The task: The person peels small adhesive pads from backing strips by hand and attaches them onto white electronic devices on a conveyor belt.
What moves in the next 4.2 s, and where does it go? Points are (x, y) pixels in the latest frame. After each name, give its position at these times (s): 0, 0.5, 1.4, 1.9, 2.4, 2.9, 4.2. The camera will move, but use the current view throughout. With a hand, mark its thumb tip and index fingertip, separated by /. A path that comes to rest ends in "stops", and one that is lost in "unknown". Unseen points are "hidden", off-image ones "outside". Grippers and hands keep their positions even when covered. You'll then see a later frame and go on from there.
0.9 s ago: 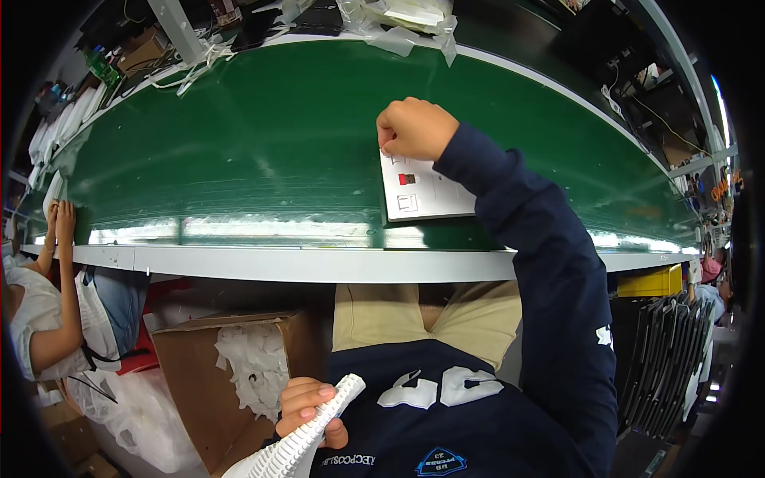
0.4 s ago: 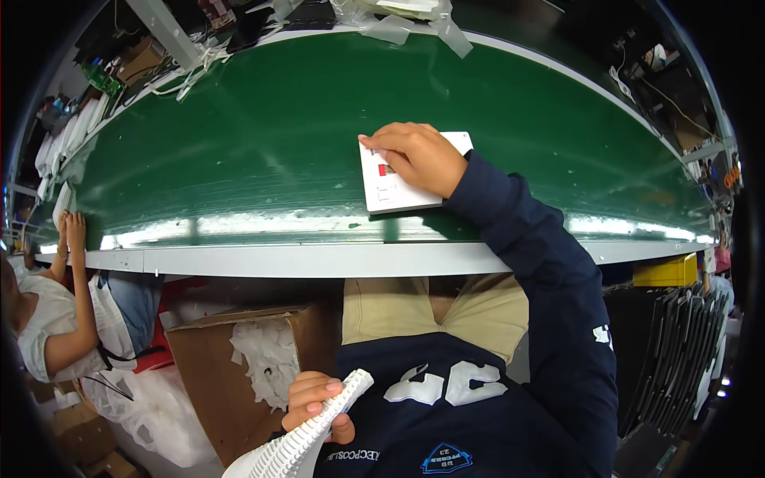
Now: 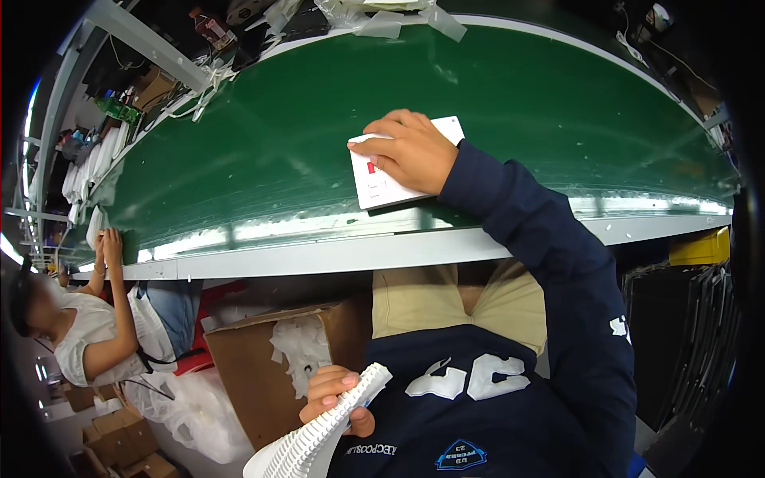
white backing sheet of adhesive pads: (318, 433) (329, 446) (347, 440) (306, 419) (299, 406) (298, 409) (296, 414)
small white adhesive pad: hidden hidden (409, 403) (375, 94) (360, 105) (334, 126) hidden
small white adhesive pad: hidden hidden hidden (399, 123) (379, 127) hidden hidden
left hand: (365, 406)/(322, 399) (396, 430)/(338, 405) (403, 409)/(362, 395) (356, 401)/(311, 378) (352, 389)/(306, 368) (354, 392)/(306, 371) (348, 398)/(303, 379)
right hand: (377, 158)/(353, 146) (380, 350)/(339, 312) (432, 415)/(433, 415) (398, 116)/(379, 92) (382, 123)/(362, 104) (389, 142)/(345, 127) (364, 197)/(338, 188)

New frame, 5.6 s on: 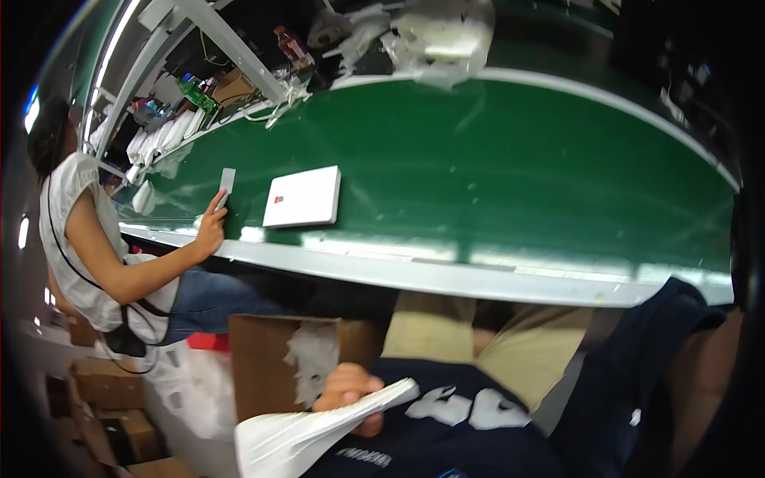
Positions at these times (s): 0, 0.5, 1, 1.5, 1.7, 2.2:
white backing sheet of adhesive pads: (313, 430) (312, 420) (339, 367) (398, 343) (402, 347) (405, 346)
left hand: (380, 416)/(344, 400) (372, 411)/(342, 395) (430, 314)/(432, 299) (514, 285)/(516, 270) (517, 290)/(518, 274) (519, 298)/(521, 272)

